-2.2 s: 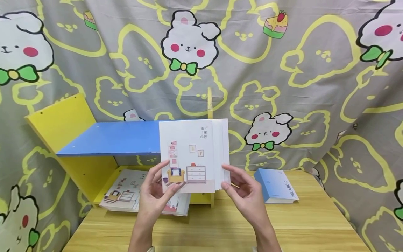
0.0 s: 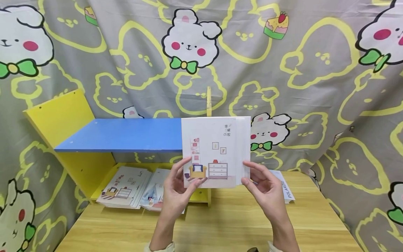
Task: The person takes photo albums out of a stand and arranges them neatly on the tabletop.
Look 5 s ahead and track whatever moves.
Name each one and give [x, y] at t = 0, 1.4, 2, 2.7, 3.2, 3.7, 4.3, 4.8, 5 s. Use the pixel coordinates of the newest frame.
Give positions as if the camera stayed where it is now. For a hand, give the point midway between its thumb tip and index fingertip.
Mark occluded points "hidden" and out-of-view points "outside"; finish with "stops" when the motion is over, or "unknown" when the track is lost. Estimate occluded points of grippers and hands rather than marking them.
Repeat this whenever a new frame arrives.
white photo album with yellow armchair and dresser cover: [215, 153] [240, 155] [247, 154] [248, 153] [245, 153] stops
left hand: [195, 170] [221, 173] [229, 171] [230, 169] [228, 169] [228, 168] [220, 167] [223, 167] [224, 167]
right hand: [245, 173] [270, 175] [277, 174] [277, 172] [273, 172] stops

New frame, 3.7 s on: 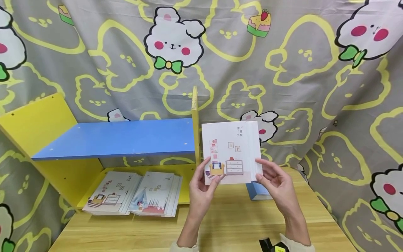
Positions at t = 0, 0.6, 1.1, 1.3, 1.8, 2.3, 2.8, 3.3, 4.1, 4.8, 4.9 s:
white photo album with yellow armchair and dresser cover: [231, 153] [232, 153] [231, 153] [231, 153] [230, 153] [229, 154] [229, 156] [228, 159] [228, 162] [231, 164] [231, 165]
left hand: [216, 169] [208, 168] [211, 168] [212, 168] [214, 168] [216, 168] [218, 169] [217, 171] [218, 174] [222, 176] [222, 177]
right hand: [259, 169] [259, 170] [258, 170] [258, 169] [255, 168] [254, 169] [252, 169] [250, 170] [249, 172] stops

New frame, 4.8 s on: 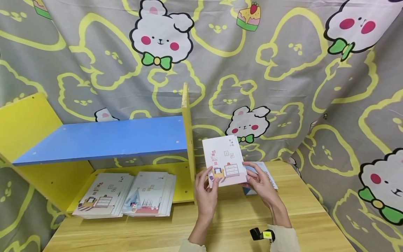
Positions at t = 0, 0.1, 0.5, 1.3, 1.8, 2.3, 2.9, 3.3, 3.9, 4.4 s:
white photo album with yellow armchair and dresser cover: [224, 161] [224, 162] [224, 165] [223, 170] [223, 173] [223, 175] [222, 177] stops
left hand: [216, 174] [215, 174] [215, 176] [215, 178] [215, 180] [215, 183] [214, 184] [213, 185] [212, 187] [210, 188]
right hand: [245, 170] [245, 171] [243, 172] [242, 179] [242, 180] [241, 182] [241, 186] stops

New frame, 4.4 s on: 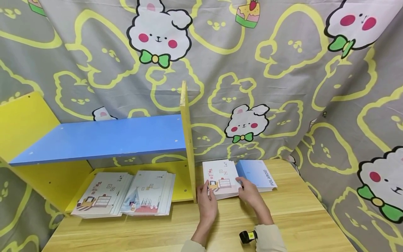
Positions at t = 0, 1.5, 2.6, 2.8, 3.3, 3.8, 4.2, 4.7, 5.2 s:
left hand: [210, 187] [210, 190] [212, 198] [209, 201] [198, 204] [187, 204] [178, 205] [165, 202] [152, 202]
right hand: [240, 185] [235, 187] [231, 179] [231, 182] [229, 184] [225, 188] [222, 192] [215, 194] [207, 198]

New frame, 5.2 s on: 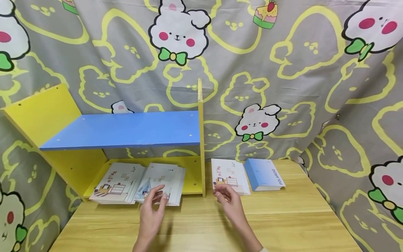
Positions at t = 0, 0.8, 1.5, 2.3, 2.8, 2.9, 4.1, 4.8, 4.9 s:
left hand: [165, 192] [148, 191] [143, 189] [139, 192] [139, 190] [138, 190] [140, 191] stops
right hand: [216, 192] [206, 194] [198, 195] [189, 197] [186, 198] [185, 198] [174, 198] [171, 197] [171, 196]

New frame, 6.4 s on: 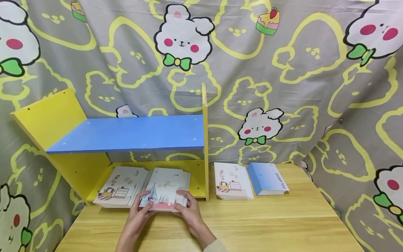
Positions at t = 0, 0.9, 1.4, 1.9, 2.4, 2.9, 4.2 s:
white photo album with blue tent and pink rug cover: [166, 190] [165, 191] [166, 192] [168, 190] [168, 189] [167, 188] [171, 174]
left hand: [150, 198] [148, 202] [150, 204] [151, 202] [149, 200] [147, 200] [149, 187]
right hand: [175, 201] [176, 202] [178, 201] [180, 200] [182, 199] [182, 199] [188, 188]

